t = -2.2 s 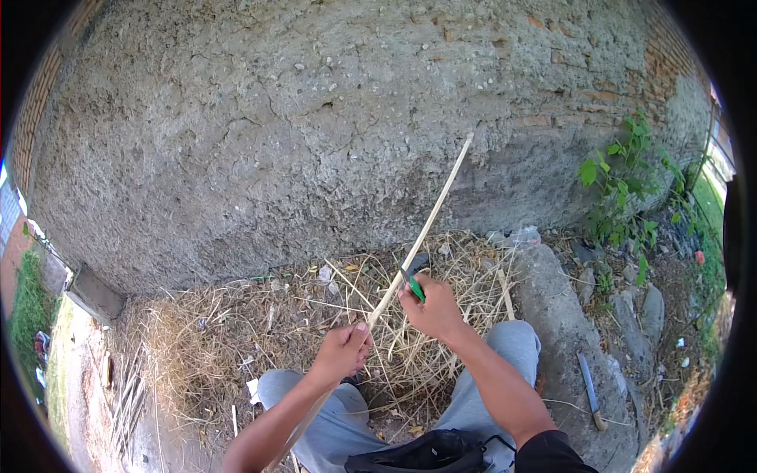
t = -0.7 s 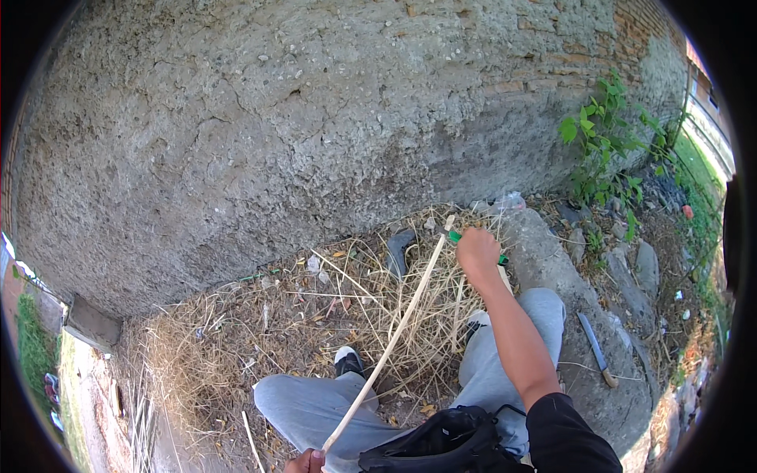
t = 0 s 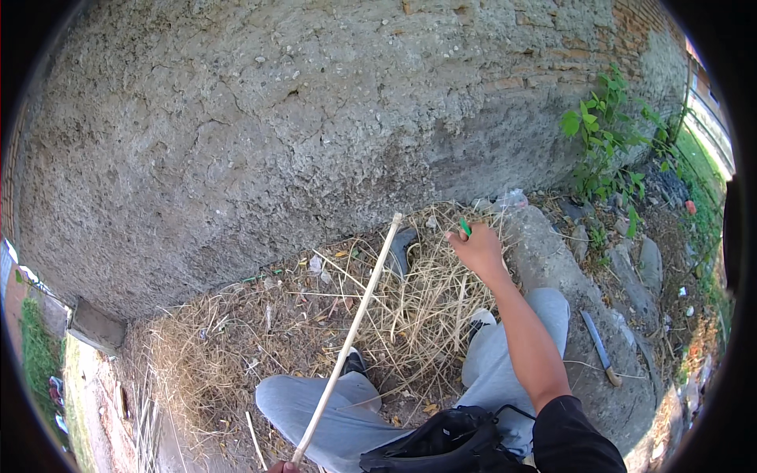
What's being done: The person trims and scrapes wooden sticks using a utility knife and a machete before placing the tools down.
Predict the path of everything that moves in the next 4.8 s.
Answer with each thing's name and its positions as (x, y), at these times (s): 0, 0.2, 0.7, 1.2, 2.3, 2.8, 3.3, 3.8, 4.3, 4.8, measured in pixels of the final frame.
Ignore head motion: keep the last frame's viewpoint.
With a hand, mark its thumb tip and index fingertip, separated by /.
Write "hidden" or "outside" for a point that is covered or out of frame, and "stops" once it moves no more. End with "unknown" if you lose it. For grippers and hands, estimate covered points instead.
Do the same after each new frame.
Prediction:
long thin bamboo strip: (341, 361) (352, 336) (365, 268) (369, 283) (364, 298) (363, 290) (379, 312) (361, 296) (380, 314) (368, 298)
green utility knife: (466, 228) (446, 247) (414, 248) (391, 288) (404, 269) (385, 298) (470, 219) (374, 318) (464, 223) (389, 300)
left hand: (294, 464)/outside (305, 424)/(306, 429) (348, 295)/(340, 305) (355, 308)/(349, 322) (351, 315)/(348, 342) (346, 316)/(342, 338) (353, 339)/(346, 360) (341, 327)/(340, 348) (352, 344)/(345, 363) (341, 337)/(335, 358)
right hand: (450, 239)/(465, 246) (422, 259)/(439, 257) (417, 253)/(419, 233) (390, 295)/(399, 291) (400, 277)/(407, 273) (384, 305)/(393, 302) (461, 215)/(470, 222) (371, 324)/(377, 317) (453, 225)/(460, 228) (388, 307)/(394, 301)

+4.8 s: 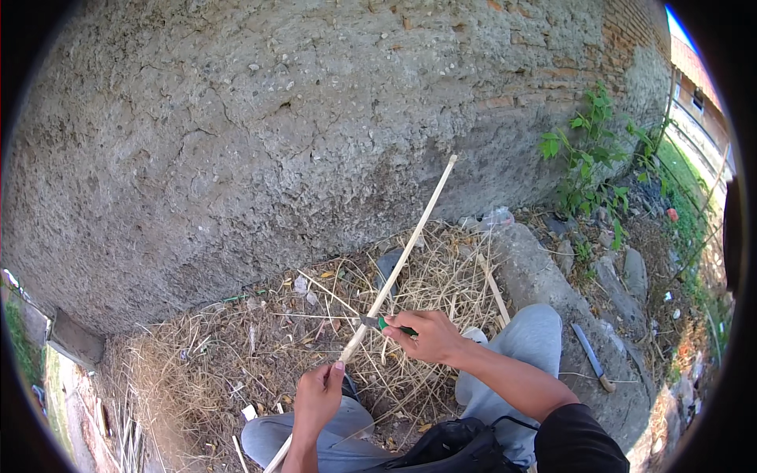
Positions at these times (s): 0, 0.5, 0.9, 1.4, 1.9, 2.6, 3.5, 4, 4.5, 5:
long thin bamboo strip: (365, 323) (370, 347) (354, 372) (320, 361) (357, 326) (370, 342) (351, 408) (316, 399) (367, 313) (386, 312)
green utility knife: (389, 325) (438, 263) (466, 255) (425, 271) (387, 349) (397, 320) (426, 283) (422, 282) (409, 315) (401, 326)
left hand: (340, 364)/(334, 385) (321, 424)/(320, 429) outside (295, 469)/outside (343, 384)/(339, 400) (355, 407)/(346, 420) outside outside (352, 347)/(364, 363) (371, 342)/(376, 359)
right hand: (389, 332)/(394, 326) (433, 265)/(439, 266) (457, 252)/(462, 255) (427, 275)/(429, 281) (383, 359)/(392, 349) (393, 327)/(397, 319) (422, 281)/(427, 281) (419, 280)/(426, 284) (401, 318)/(408, 314) (398, 330)/(406, 326)

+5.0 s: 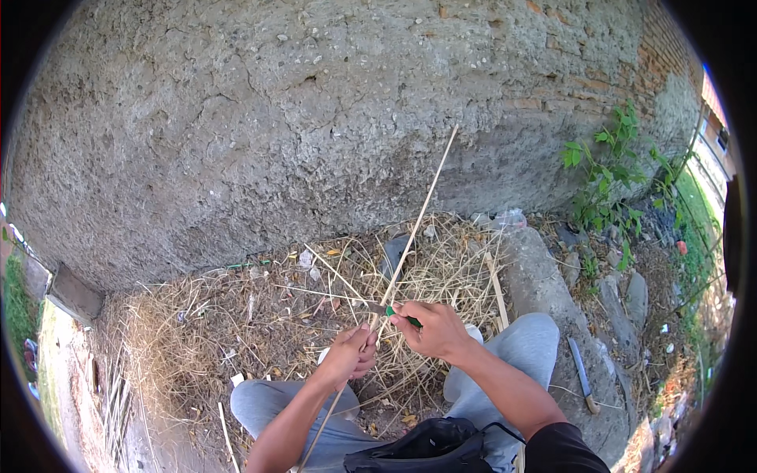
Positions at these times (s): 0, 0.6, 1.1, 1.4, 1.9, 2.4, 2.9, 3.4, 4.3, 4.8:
long thin bamboo strip: (386, 298) (385, 300) (387, 300) (388, 315) (387, 306) (396, 308) (395, 309) (394, 323) (355, 378) (347, 395)
green utility knife: (399, 315) (396, 326) (398, 324) (433, 268) (419, 288) (443, 262) (431, 276) (441, 267) (435, 267) (459, 258)
left hand: (367, 326)/(370, 344) (361, 343)/(365, 362) (361, 349)/(364, 367) (361, 359)/(363, 377) (354, 360)/(354, 379) (358, 362)/(356, 382) (359, 363)/(357, 384) (356, 376)/(354, 397) outside outside
right hand: (395, 318)/(404, 315) (394, 327)/(405, 325) (399, 319)/(412, 318) (424, 275)/(435, 278) (419, 288)/(426, 288) (432, 267)/(439, 267) (429, 277)/(438, 279) (438, 266)/(446, 268) (429, 264)/(435, 267) (450, 254)/(456, 259)

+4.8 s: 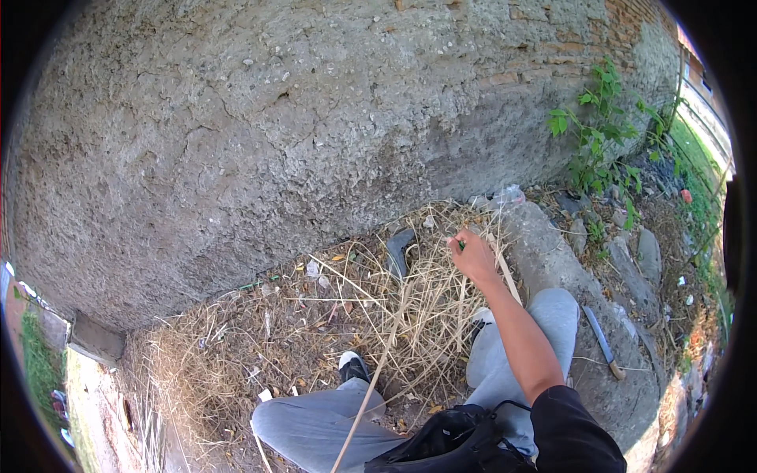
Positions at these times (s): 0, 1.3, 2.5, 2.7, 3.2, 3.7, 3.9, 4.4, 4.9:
long thin bamboo strip: (368, 394) (385, 356) (394, 350) (405, 349) (384, 364) (268, 329) (346, 287) (374, 268) (376, 274)
green utility knife: (459, 245) (481, 229) (487, 245) (505, 231) (494, 243) (445, 244) (427, 252) (430, 257) (430, 261)
left hand: outside outside (293, 472)/outside outside (296, 469)/outside (252, 340)/(249, 341) (310, 305)/(303, 301) (350, 288)/(344, 282) (353, 295)/(344, 290)
right hand: (449, 242)/(456, 246) (454, 226)/(456, 224) (476, 217)/(472, 230) (485, 217)/(481, 222) (486, 216)/(480, 222) (428, 252)/(434, 237) (413, 255)/(411, 233) (426, 254)/(413, 241) (426, 258)/(414, 247)

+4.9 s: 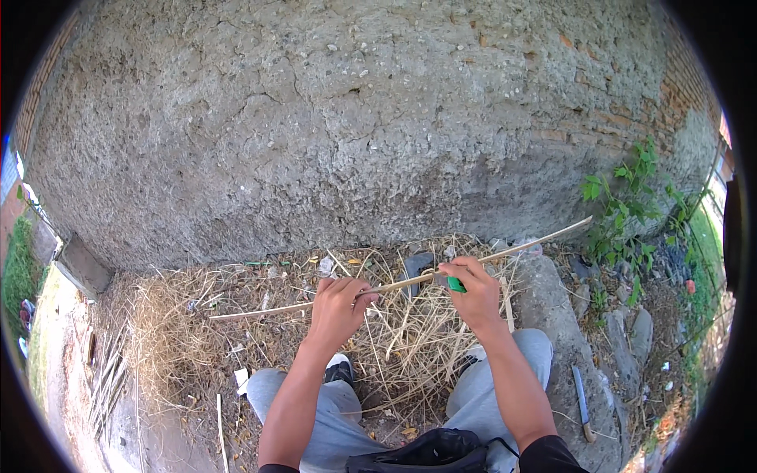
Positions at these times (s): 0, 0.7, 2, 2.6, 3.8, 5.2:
long thin bamboo strip: (402, 284) (446, 182) (417, 276) (391, 300) (383, 320) (380, 321)
green utility knife: (455, 284) (465, 265) (428, 296) (419, 310) (417, 303) (410, 313)
left hand: (375, 298)/(367, 291) (376, 292)/(362, 268) (362, 330)/(362, 359) (354, 352)/(356, 377) (341, 383)/(340, 407) (340, 392)/(340, 416)
right hand: (452, 281)/(444, 267) (439, 259)/(440, 257) (418, 304)/(425, 297) (411, 322)/(417, 304) (415, 308)/(417, 303) (410, 318)/(414, 315)

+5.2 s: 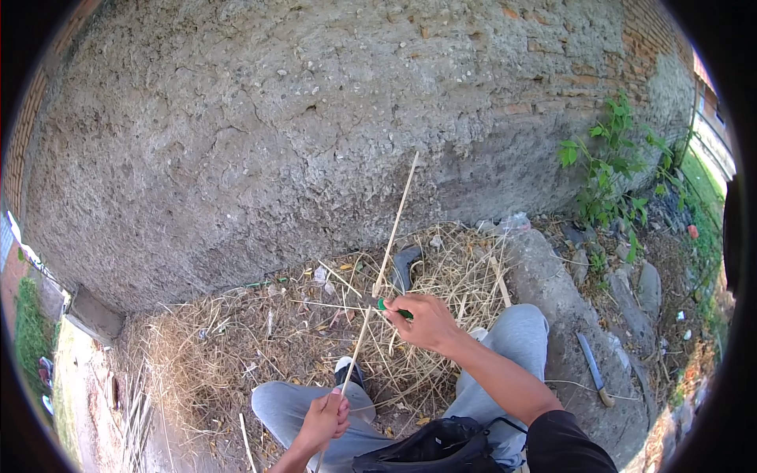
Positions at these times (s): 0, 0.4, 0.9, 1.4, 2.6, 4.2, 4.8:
long thin bamboo strip: (365, 319) (377, 310) (360, 301) (369, 295) (377, 298) (341, 345) (255, 330)
green utility knife: (390, 307) (441, 253) (369, 349) (376, 340) (394, 300) (445, 304) (482, 316)
left hand: (338, 390)/(342, 411) (328, 399)/(337, 418) (336, 375)/(351, 389) (340, 370)/(341, 395) (356, 370)/(354, 383) (305, 363)/(304, 368) (272, 323)/(255, 334)
right hand: (391, 312)/(394, 309) (430, 256)/(432, 256) (369, 357)/(367, 348) (373, 353)/(369, 344) (391, 310)/(391, 304) (436, 310)/(435, 300) (485, 329)/(483, 315)

